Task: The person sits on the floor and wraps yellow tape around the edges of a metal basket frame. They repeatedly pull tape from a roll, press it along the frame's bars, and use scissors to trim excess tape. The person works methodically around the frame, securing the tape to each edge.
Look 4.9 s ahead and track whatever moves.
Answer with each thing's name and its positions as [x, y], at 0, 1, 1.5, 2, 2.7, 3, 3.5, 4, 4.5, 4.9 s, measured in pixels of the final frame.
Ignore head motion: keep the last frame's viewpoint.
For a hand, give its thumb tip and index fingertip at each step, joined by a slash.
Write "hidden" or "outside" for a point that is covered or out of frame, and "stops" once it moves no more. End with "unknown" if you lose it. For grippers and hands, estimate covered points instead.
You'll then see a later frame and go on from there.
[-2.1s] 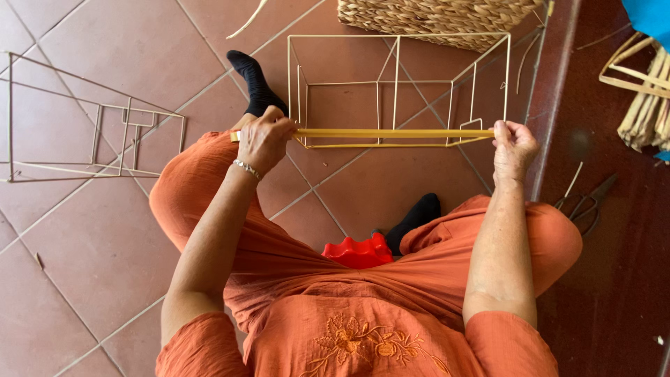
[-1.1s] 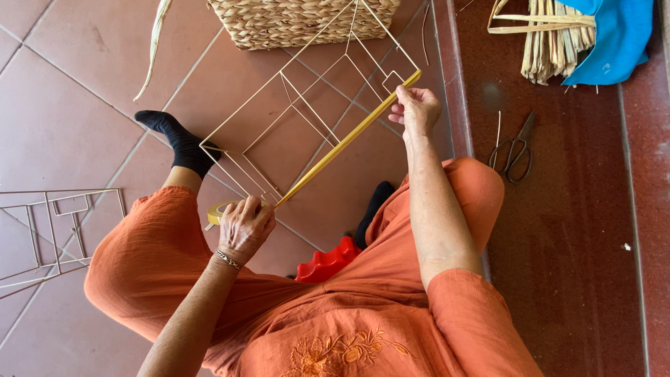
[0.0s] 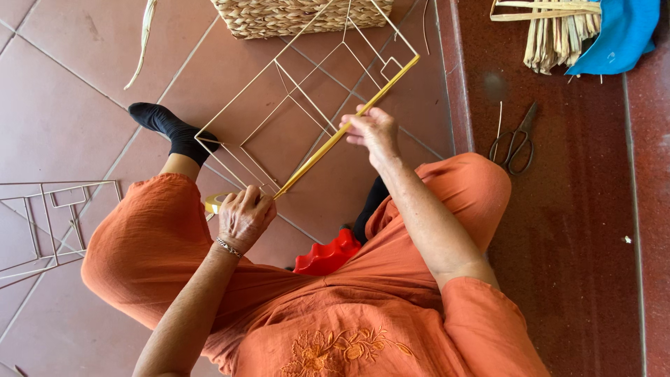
roll of yellow tape: [221, 204] [235, 202] [236, 202] [236, 202] [233, 205] [229, 212] stops
left hand: [272, 201]/[266, 203] [284, 200]/[279, 202] [288, 198]/[280, 200] [288, 198]/[282, 199] [283, 200]/[278, 202] [284, 203]/[277, 202] [281, 203]/[271, 207] [281, 211]/[273, 213] stops
right hand: [352, 114]/[352, 109] [337, 130]/[336, 122] [331, 137]/[330, 144] [297, 180]/[293, 184] [350, 118]/[354, 120] [347, 115]/[348, 113] [350, 101]/[347, 103] [398, 34]/[407, 20] [415, 19]/[414, 20] [448, 54]/[450, 45]

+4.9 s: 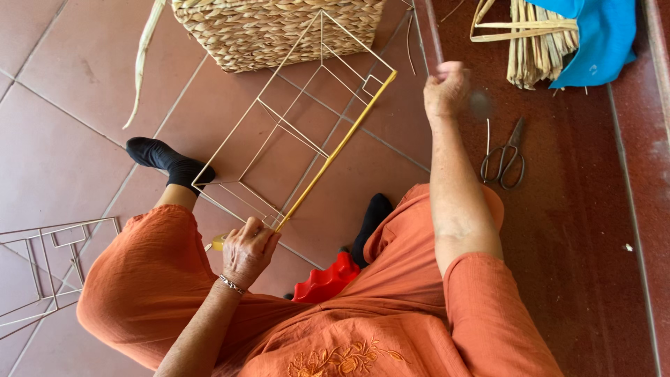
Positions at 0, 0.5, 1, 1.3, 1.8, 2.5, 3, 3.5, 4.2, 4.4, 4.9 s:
roll of yellow tape: [224, 243] [225, 241] [230, 242] [245, 244] [285, 254] [331, 227] [345, 238] [316, 230] [296, 239] [285, 242] [266, 238]
left hand: [279, 235]/[270, 236] [280, 232]/[270, 237] [287, 234]/[277, 237] [299, 229]/[290, 238] [332, 229]/[320, 238] [325, 238]/[324, 201] [355, 269]/[350, 253] [338, 247]/[318, 248] [306, 243]/[296, 245] [293, 240]/[289, 243] [292, 226]/[264, 237]
right hand: [435, 72]/[436, 63] [385, 67]/[382, 72] [385, 65]/[378, 77] [349, 90]/[343, 100] [341, 119]/[340, 132] [336, 181]/[335, 192] [343, 180]/[341, 195] [347, 194]/[340, 187] [369, 194]/[368, 176] [368, 194]/[368, 174] [372, 193]/[373, 173]

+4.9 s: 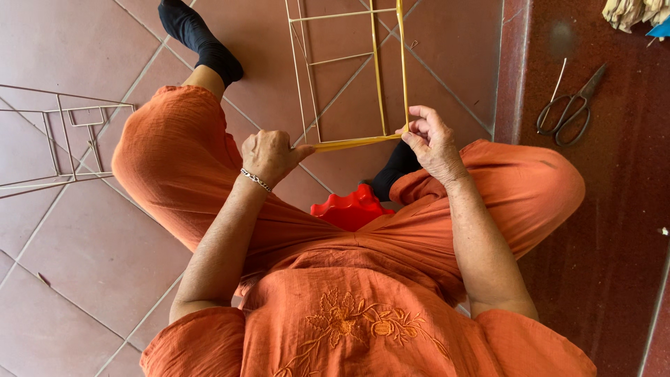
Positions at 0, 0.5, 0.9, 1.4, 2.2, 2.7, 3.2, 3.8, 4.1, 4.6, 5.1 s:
rectangular wire basket frame: [349, 42] [347, 42] [346, 41] [302, 53] [296, 40] [298, 38] [306, 28] [314, 28] [325, 23] [333, 29] [347, 33]
roll of yellow tape: [287, 157] [269, 152] [266, 150] [283, 192] [320, 170] [328, 165] [379, 155] [363, 122] [381, 106] [386, 93] [292, 88]
left hand: [314, 152]/[284, 158] [300, 150]/[311, 144] [311, 152]/[309, 148] [336, 176]/[334, 171] [373, 147]/[362, 152] [384, 142]/[374, 141] [375, 186]/[370, 171] [379, 147]/[366, 141] [397, 116]/[376, 111] [393, 93]/[383, 98] [281, 68]/[284, 84]
right hand: [405, 133]/[411, 111] [400, 134]/[393, 134] [384, 139]/[392, 127] [398, 114]/[401, 99] [397, 102]/[396, 100] [380, 126]/[379, 134] [403, 104]/[396, 112] [424, 87]/[413, 92] [438, 69]/[428, 78] [433, 91]/[441, 75] [451, 87]/[461, 71]

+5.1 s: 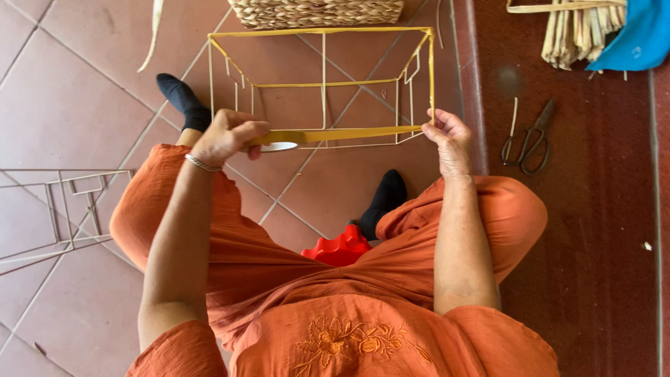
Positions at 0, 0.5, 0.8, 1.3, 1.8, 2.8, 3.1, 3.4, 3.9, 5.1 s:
rectangular wire basket frame: [322, 87] [338, 86] [340, 83] [339, 83] [342, 86] [342, 88] [341, 87] [350, 84] stops
roll of yellow tape: [274, 141] [205, 153] [207, 148] [225, 154] [244, 161] [246, 189] [245, 189] [257, 188] [261, 187] [262, 191]
left hand: [262, 126]/[267, 138] [218, 142]/[201, 151] [230, 138]/[200, 142] [233, 137]/[209, 127] [259, 166]/[266, 161] [289, 188]/[281, 192] [289, 186]/[281, 191] [301, 186]/[293, 189] stops
right hand: [423, 126]/[430, 111] [437, 125]/[442, 110] [440, 125]/[445, 110] [439, 122]/[445, 107] [458, 88]/[469, 93] [389, 114]/[399, 103] [378, 118]/[394, 105] [370, 124]/[380, 121] [363, 132]/[378, 118] [310, 171]/[313, 172]

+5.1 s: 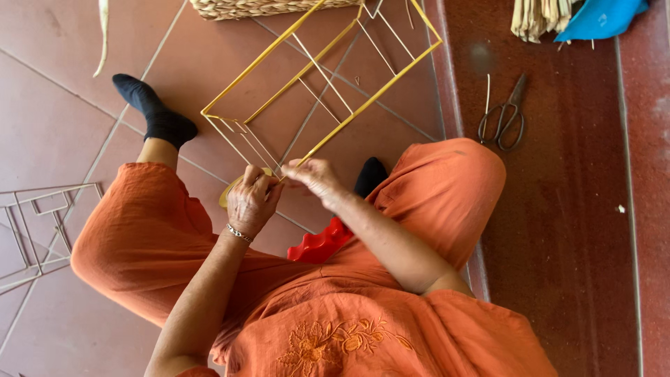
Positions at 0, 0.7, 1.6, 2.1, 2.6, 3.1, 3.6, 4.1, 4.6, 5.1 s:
rectangular wire basket frame: [322, 73] [313, 80] [308, 87] [308, 96] [322, 92] [336, 92] [337, 84] [335, 77] [337, 72] [316, 59]
roll of yellow tape: [243, 192] [258, 183] [244, 190] [245, 196] [229, 215] [244, 207] [248, 202] [269, 190] [274, 206] [257, 184]
left hand: [281, 185]/[274, 185] [273, 192]/[263, 193] [261, 198]/[254, 198] [267, 204]/[258, 203] [280, 195]/[270, 198] [292, 195]/[281, 195] [293, 191]/[281, 191] [267, 207]/[256, 170] [270, 194]/[264, 195] [246, 176]/[258, 187]
right hand: [290, 166]/[294, 167] [392, 79]/[389, 83] [420, 72]/[425, 88] [392, 11]/[397, 22] [361, 14]/[365, 17] [289, 49]/[286, 55] [275, 107]/[273, 99] [284, 182]/[285, 180] [284, 178]/[291, 175] [271, 142]/[278, 145]

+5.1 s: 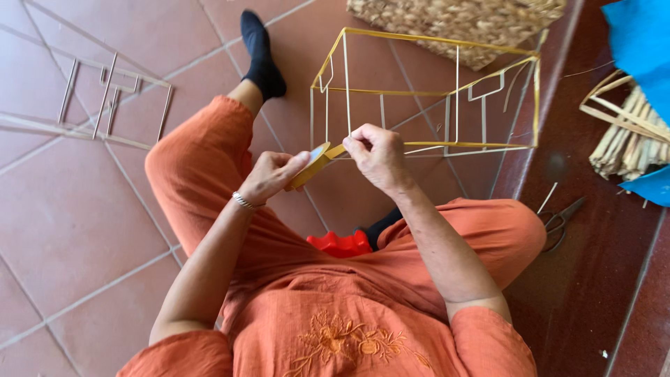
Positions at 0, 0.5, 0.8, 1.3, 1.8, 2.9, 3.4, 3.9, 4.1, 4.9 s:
rectangular wire basket frame: [427, 94] [381, 63] [393, 79] [414, 90] [429, 95] [416, 90] [395, 87] stops
roll of yellow tape: [309, 167] [423, 142] [425, 156] [370, 156] [311, 136] [272, 139] [308, 158] [313, 160] stops
left hand: [306, 155]/[306, 170] [418, 173]/[429, 137] [433, 156]/[441, 130] [371, 153]/[361, 159] [337, 133]/[305, 131] [340, 155]/[329, 144] [352, 186]/[356, 176] [358, 184]/[364, 173] [362, 185]/[368, 172] [365, 191]/[353, 185]
right hand: [347, 138]/[350, 144] [471, 124]/[466, 129] [476, 152]/[466, 158] [482, 160]/[501, 149] [500, 160]/[518, 152] [505, 148]/[508, 157] [480, 118]/[488, 121] [470, 105]/[465, 106] [463, 109]/[458, 103] [439, 128]/[426, 129]

